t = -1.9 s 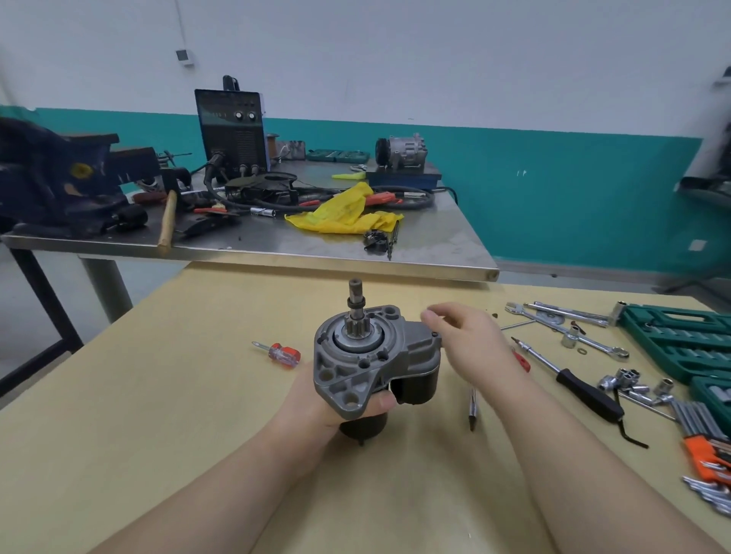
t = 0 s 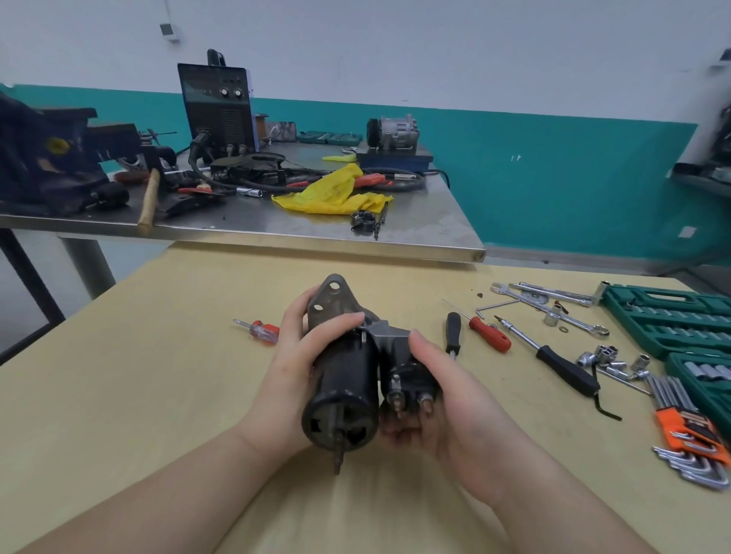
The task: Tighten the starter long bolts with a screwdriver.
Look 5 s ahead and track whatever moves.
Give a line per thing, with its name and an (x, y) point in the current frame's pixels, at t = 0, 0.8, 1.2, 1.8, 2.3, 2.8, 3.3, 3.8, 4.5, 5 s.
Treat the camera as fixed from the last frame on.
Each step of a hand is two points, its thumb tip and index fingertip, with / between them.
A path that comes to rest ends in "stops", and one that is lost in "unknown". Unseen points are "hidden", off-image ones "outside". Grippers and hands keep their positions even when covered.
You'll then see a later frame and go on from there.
black and grey starter motor: (359, 375) (352, 348) (388, 357) (393, 360) (376, 370) (382, 368) (380, 365) (361, 352) (351, 348) (355, 350)
left hand: (359, 345)/(358, 308) (382, 388)/(389, 349) (398, 385)/(415, 358) (342, 320)/(385, 333) (348, 330)/(382, 342) (354, 331)/(386, 342) (354, 330)/(383, 347) (331, 323)/(361, 360) (327, 324)/(356, 355) (333, 322)/(364, 351)
right hand: (406, 332)/(367, 358) (393, 375)/(408, 315) (401, 370)/(416, 346) (422, 339)/(405, 337) (408, 348)/(389, 342) (408, 340)/(388, 354) (428, 339)/(384, 359) (432, 342)/(381, 356) (420, 342)/(382, 353) (422, 340)/(371, 360)

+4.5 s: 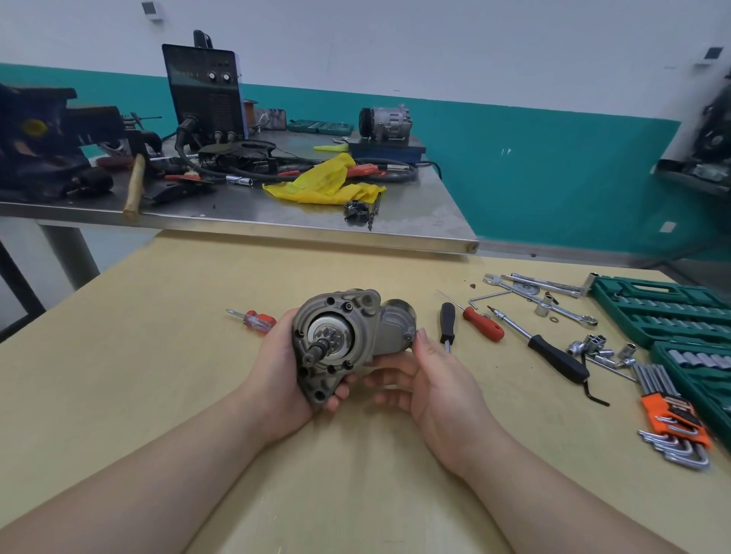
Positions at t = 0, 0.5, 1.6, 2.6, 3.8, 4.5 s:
black and grey starter motor: (348, 337) (352, 339) (377, 349) (543, 330) (378, 350) (370, 338)
left hand: (324, 313)/(354, 344) (330, 311)/(362, 340) (347, 316)/(382, 350) (358, 342)/(377, 361) (339, 310)/(369, 329) (354, 330)/(348, 298)
right hand: (417, 331)/(379, 342) (420, 329)/(369, 348) (411, 318)/(374, 338) (509, 300)/(455, 298) (419, 325)/(408, 340) (403, 324)/(380, 340)

